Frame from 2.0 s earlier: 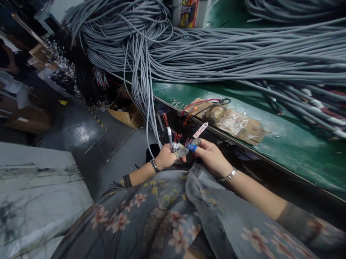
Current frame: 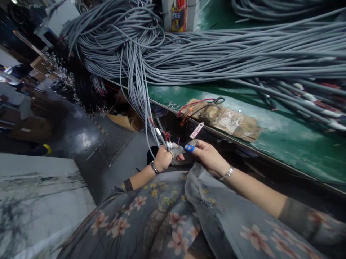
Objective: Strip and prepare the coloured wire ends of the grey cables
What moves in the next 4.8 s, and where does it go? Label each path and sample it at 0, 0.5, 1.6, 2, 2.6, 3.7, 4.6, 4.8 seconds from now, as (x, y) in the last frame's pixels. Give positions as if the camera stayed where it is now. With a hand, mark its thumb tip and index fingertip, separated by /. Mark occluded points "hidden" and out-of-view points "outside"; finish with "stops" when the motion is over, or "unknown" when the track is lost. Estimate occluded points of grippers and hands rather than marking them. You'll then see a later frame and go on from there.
bunch of grey cables with coloured wire ends: (169, 145) (173, 148) (171, 140) (172, 138) (174, 142) stops
left hand: (184, 146)/(180, 158) (192, 151)/(182, 159) (191, 146)/(184, 154) (192, 146)/(185, 153) (194, 149)/(184, 159) (196, 142)/(188, 156) (194, 142)/(190, 153) (192, 142)/(189, 154)
right hand: (183, 147)/(189, 149) (179, 149)/(185, 148) (202, 126)/(194, 135) (204, 125)/(191, 135) (204, 119)/(191, 132) (201, 123)/(191, 127) (200, 123)/(190, 130) (203, 122)/(191, 131)

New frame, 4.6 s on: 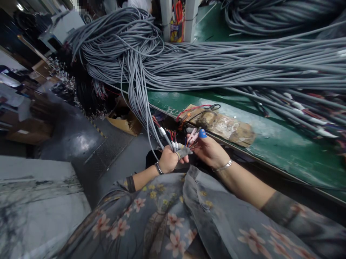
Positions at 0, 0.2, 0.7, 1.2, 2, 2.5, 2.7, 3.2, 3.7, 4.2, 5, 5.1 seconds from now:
bunch of grey cables with coloured wire ends: (173, 145) (172, 146) (181, 153) (170, 149) (169, 148) (173, 143) (172, 140) (173, 141) (171, 148) (173, 145) (170, 148) (169, 148)
left hand: (192, 146)/(188, 157) (190, 146)/(187, 158) (199, 163)/(188, 167) (187, 150)/(185, 162) (186, 149)/(183, 161) (191, 151)/(184, 158) (189, 148)/(184, 155) (189, 147)/(185, 154) (189, 153)/(182, 163) (191, 148)/(184, 161) (187, 151)/(183, 161) (188, 150)/(182, 161)
right hand: (198, 128)/(189, 135) (201, 128)/(190, 136) (188, 152)/(189, 153) (195, 144)/(190, 150) (189, 149)/(194, 154) (197, 134)/(192, 141) (202, 133)/(194, 142) (197, 128)/(191, 130) (198, 129)/(191, 132) (200, 130)/(191, 135) (200, 128)/(193, 135) (199, 131)/(192, 134)

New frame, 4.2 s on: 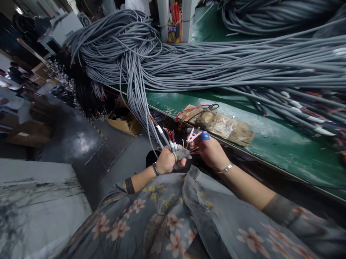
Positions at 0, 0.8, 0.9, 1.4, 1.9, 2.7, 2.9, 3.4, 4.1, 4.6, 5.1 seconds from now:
bunch of grey cables with coloured wire ends: (172, 145) (169, 149) (169, 148) (170, 142) (170, 141) (180, 152) (176, 150) (176, 151) (167, 147) (171, 143) (172, 141)
left hand: (190, 148)/(183, 161) (187, 151)/(182, 161) (187, 150)/(182, 161) (185, 143)/(182, 149) (187, 144)/(182, 150) (196, 164)/(184, 166) (194, 157)/(184, 165) (195, 159)/(186, 167) (182, 148)/(179, 160) (189, 148)/(186, 155) (189, 148)/(186, 154)
right hand: (199, 130)/(190, 135) (199, 128)/(192, 135) (198, 131)/(191, 134) (201, 130)/(186, 138) (197, 125)/(189, 133) (183, 155)/(187, 154) (188, 150)/(188, 152) (183, 153)/(187, 153) (196, 144)/(197, 151) (201, 131)/(194, 139) (198, 128)/(188, 134)

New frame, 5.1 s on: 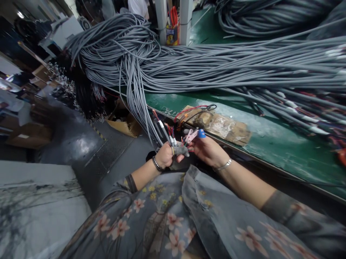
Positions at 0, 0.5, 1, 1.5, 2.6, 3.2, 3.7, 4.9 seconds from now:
bunch of grey cables with coloured wire ends: (171, 142) (172, 143) (171, 145) (174, 145) (171, 145) (169, 148) (166, 144) (176, 151)
left hand: (188, 148)/(185, 155) (188, 148)/(185, 157) (188, 147)/(183, 161) (191, 146)/(185, 159) (187, 144)/(184, 158) (185, 148)/(182, 160) (184, 141)/(182, 153) (193, 157)/(184, 167)
right hand: (196, 129)/(186, 134) (199, 128)/(190, 134) (197, 129)/(189, 135) (197, 127)/(189, 133) (200, 132)/(189, 138) (199, 126)/(189, 135) (196, 129)/(189, 134) (186, 151)/(187, 152)

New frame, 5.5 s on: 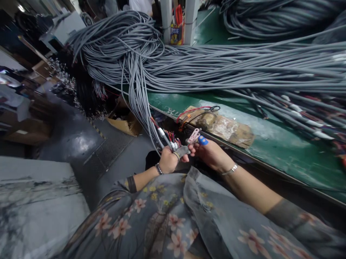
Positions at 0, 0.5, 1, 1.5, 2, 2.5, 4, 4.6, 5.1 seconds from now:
bunch of grey cables with coloured wire ends: (172, 146) (175, 150) (167, 147) (171, 143) (173, 145) (169, 146) (179, 150) (175, 151) (175, 151)
left hand: (190, 145)/(187, 159) (194, 153)/(188, 164) (183, 145)/(183, 158) (189, 143)/(186, 155) (192, 145)/(188, 157) (183, 145)/(186, 156) (194, 157)/(189, 154) (192, 157)/(187, 160) (194, 155)/(185, 158)
right hand: (197, 138)/(190, 144) (185, 149)/(191, 151) (188, 149)/(191, 152) (197, 133)/(194, 142) (201, 127)/(190, 135) (196, 130)/(191, 135) (188, 154)/(188, 155) (189, 155)/(190, 158) (187, 154)/(189, 152)

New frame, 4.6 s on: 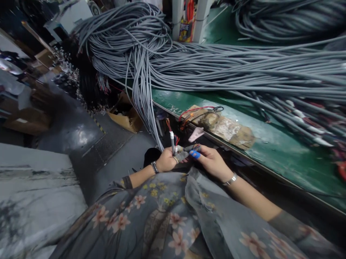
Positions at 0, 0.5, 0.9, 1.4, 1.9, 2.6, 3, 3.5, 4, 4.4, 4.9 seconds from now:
bunch of grey cables with coloured wire ends: (175, 148) (175, 148) (176, 148) (170, 146) (169, 145) (170, 145) (167, 144) (165, 142) (172, 138) (175, 139) (170, 142)
left hand: (192, 155)/(186, 158) (194, 153)/(184, 156) (194, 154)/(185, 160) (186, 147)/(181, 156) (186, 146)/(181, 155) (186, 148)/(180, 155) (184, 145)/(180, 153) (181, 143)/(177, 151) (191, 145)/(183, 151) (194, 147)/(185, 153) (189, 148)/(181, 156)
right hand: (189, 152)/(189, 156) (187, 152)/(189, 150) (188, 150)/(191, 152) (185, 150)/(187, 149) (185, 147)/(190, 150) (182, 147)/(187, 149) (183, 145)/(188, 149) (193, 144)/(191, 149) (200, 129)/(191, 136) (198, 129)/(193, 134) (199, 130)/(193, 134)

